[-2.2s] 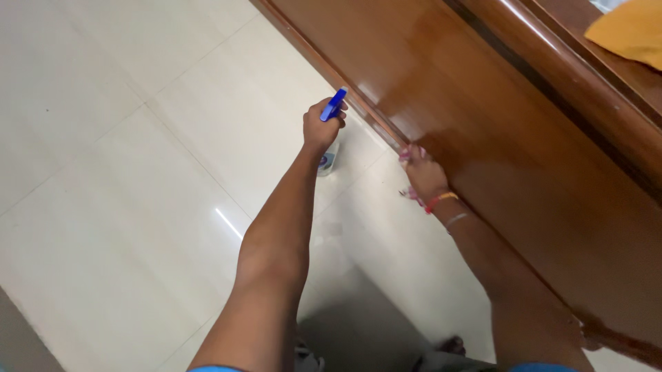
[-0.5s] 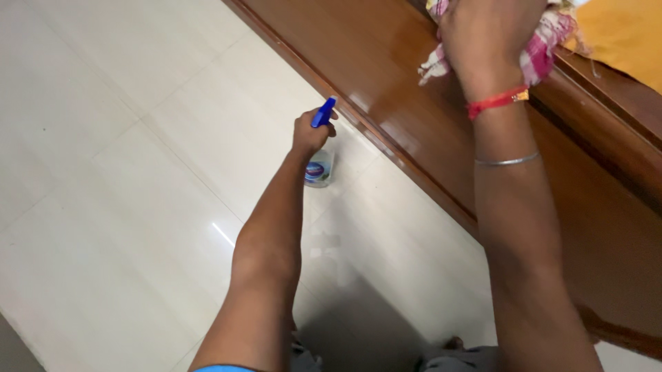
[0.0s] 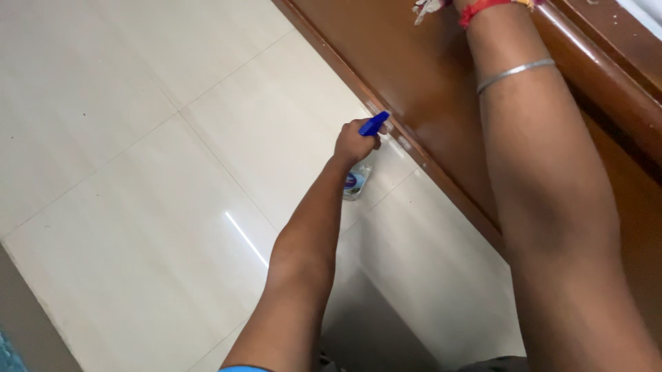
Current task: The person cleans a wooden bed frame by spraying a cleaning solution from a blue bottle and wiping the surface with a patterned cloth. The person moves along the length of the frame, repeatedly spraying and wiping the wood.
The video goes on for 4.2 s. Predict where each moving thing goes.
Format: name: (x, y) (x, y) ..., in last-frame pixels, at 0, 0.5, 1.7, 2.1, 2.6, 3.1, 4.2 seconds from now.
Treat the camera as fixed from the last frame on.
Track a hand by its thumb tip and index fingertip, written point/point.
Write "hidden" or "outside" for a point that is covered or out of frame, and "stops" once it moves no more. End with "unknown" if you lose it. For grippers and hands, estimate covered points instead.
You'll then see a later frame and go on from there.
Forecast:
clear spray bottle with blue nozzle: (361, 160) (363, 151) (367, 139) (368, 140) (363, 151) (350, 145) (352, 150)
pink, white and yellow checked cloth: hidden hidden (589, 101) (579, 96) (591, 104) (565, 92) (540, 87)
left hand: (374, 142)/(380, 132) (376, 146)/(384, 134) (381, 123)/(386, 108) (380, 114)/(381, 109) (375, 136)/(375, 127) (365, 130)/(358, 114) (363, 143)/(358, 129)

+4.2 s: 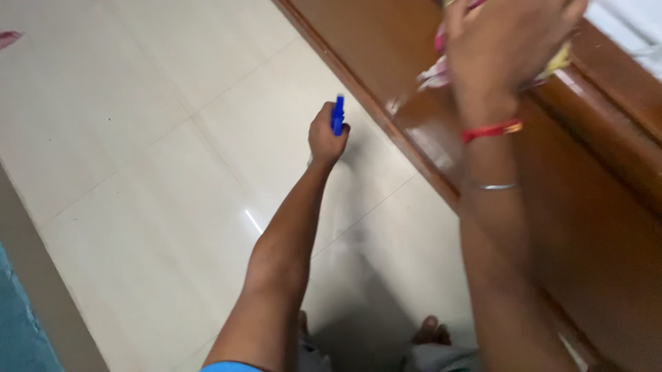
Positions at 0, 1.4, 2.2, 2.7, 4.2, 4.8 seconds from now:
clear spray bottle with blue nozzle: (333, 130) (323, 116) (324, 116) (322, 117) (322, 118) (308, 132)
pink, white and yellow checked cloth: (491, 46) (469, 49) (424, 140) (388, 81) (463, 152) (555, 37)
left hand: (344, 123)/(338, 109) (338, 108)/(329, 88) (333, 113)/(331, 88) (334, 117)/(331, 89) (329, 118)/(328, 99) (321, 120)/(316, 105)
right hand: (470, 7)/outside (470, 64)/(480, 30) (417, 153)/(394, 130) (372, 106)/(363, 78) (441, 158)/(438, 151) (565, 40)/outside

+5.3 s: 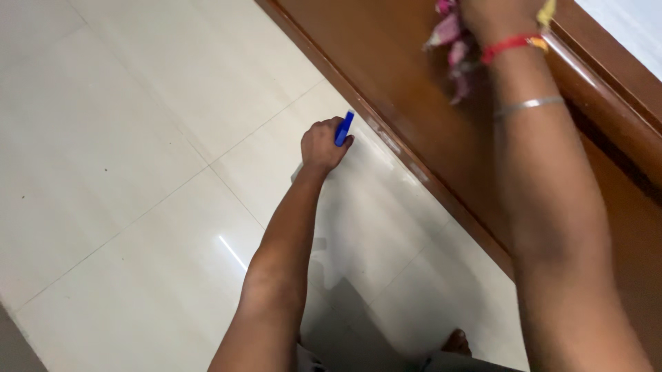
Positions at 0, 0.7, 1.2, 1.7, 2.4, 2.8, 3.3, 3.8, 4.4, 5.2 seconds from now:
pink, white and yellow checked cloth: (544, 64) (522, 66) (500, 58) (466, 27) (511, 66) (465, 94) (424, 118) (432, 136) (394, 123) (417, 172)

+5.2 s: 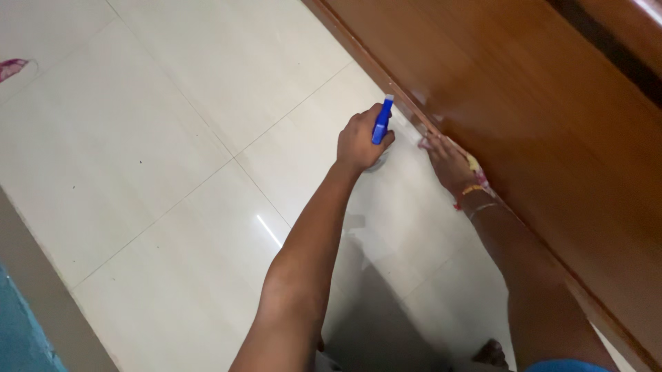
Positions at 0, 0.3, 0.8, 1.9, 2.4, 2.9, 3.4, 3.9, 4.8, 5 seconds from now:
clear spray bottle with blue nozzle: (379, 138) (377, 140) (373, 144) (377, 155) (415, 162) (416, 164) (374, 138) (419, 132) (419, 162) (418, 160)
pink, white and yellow checked cloth: (465, 167) (499, 199) (505, 185) outside (633, 94) outside (649, 119) (659, 102) (659, 110) (649, 77)
left hand: (393, 135)/(385, 114) (392, 138)/(387, 116) (393, 143)/(385, 123) (394, 150)/(388, 129) (432, 161)/(428, 138) (433, 154)/(429, 128) (389, 125)/(385, 102) (434, 128)/(429, 98) (434, 155)/(434, 131) (433, 156)/(428, 136)
right hand: (433, 163)/(427, 142) (473, 198)/(462, 182) (490, 196)/(483, 178) outside outside outside outside outside outside outside

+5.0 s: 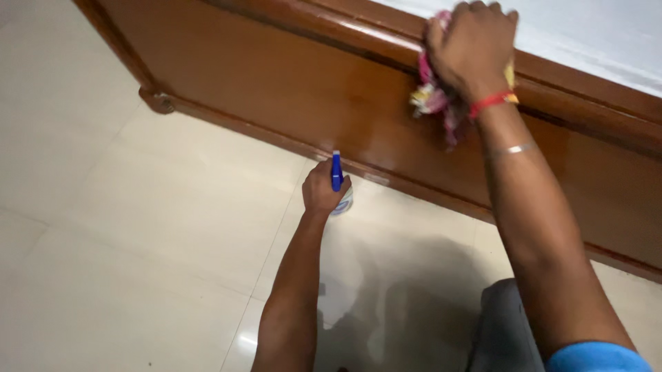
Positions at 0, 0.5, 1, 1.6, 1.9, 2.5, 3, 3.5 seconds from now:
clear spray bottle with blue nozzle: (338, 186) (345, 186) (335, 185) (335, 194) (339, 208) (304, 183) (291, 188) (293, 190)
pink, white and yellow checked cloth: (440, 81) (414, 78) (387, 76) (397, 81) (390, 80) (452, 110) (467, 119) (358, 98)
left hand: (347, 179)/(338, 165) (354, 178)/(347, 161) (345, 174)/(335, 158) (331, 176)/(322, 167) (340, 192)/(328, 181) (315, 168)/(299, 154) (305, 180)/(295, 158) (304, 183)/(293, 166)

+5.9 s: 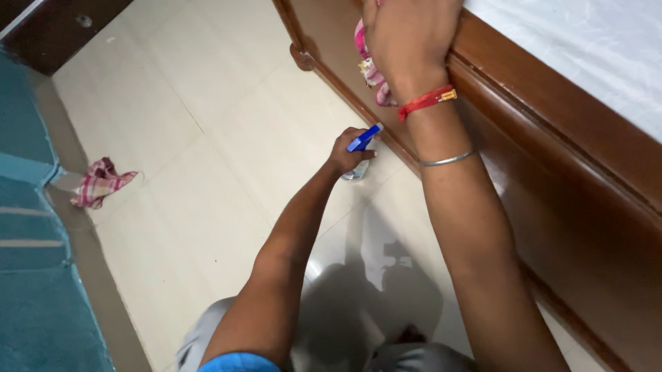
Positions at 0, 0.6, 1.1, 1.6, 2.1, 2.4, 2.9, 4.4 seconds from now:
clear spray bottle with blue nozzle: (360, 155) (337, 166) (332, 147) (335, 140) (329, 138) (328, 135) (329, 148) (330, 153)
pink, white and yellow checked cloth: (376, 60) (396, 70) (410, 78) (422, 80) (420, 144) (408, 97) (424, 153) (474, 99)
left hand: (375, 156)/(374, 137) (351, 161)/(349, 140) (343, 142)/(343, 122) (343, 136)/(342, 117) (338, 129)/(334, 106) (340, 126)/(337, 110) (339, 145)/(340, 124) (343, 157)/(347, 137)

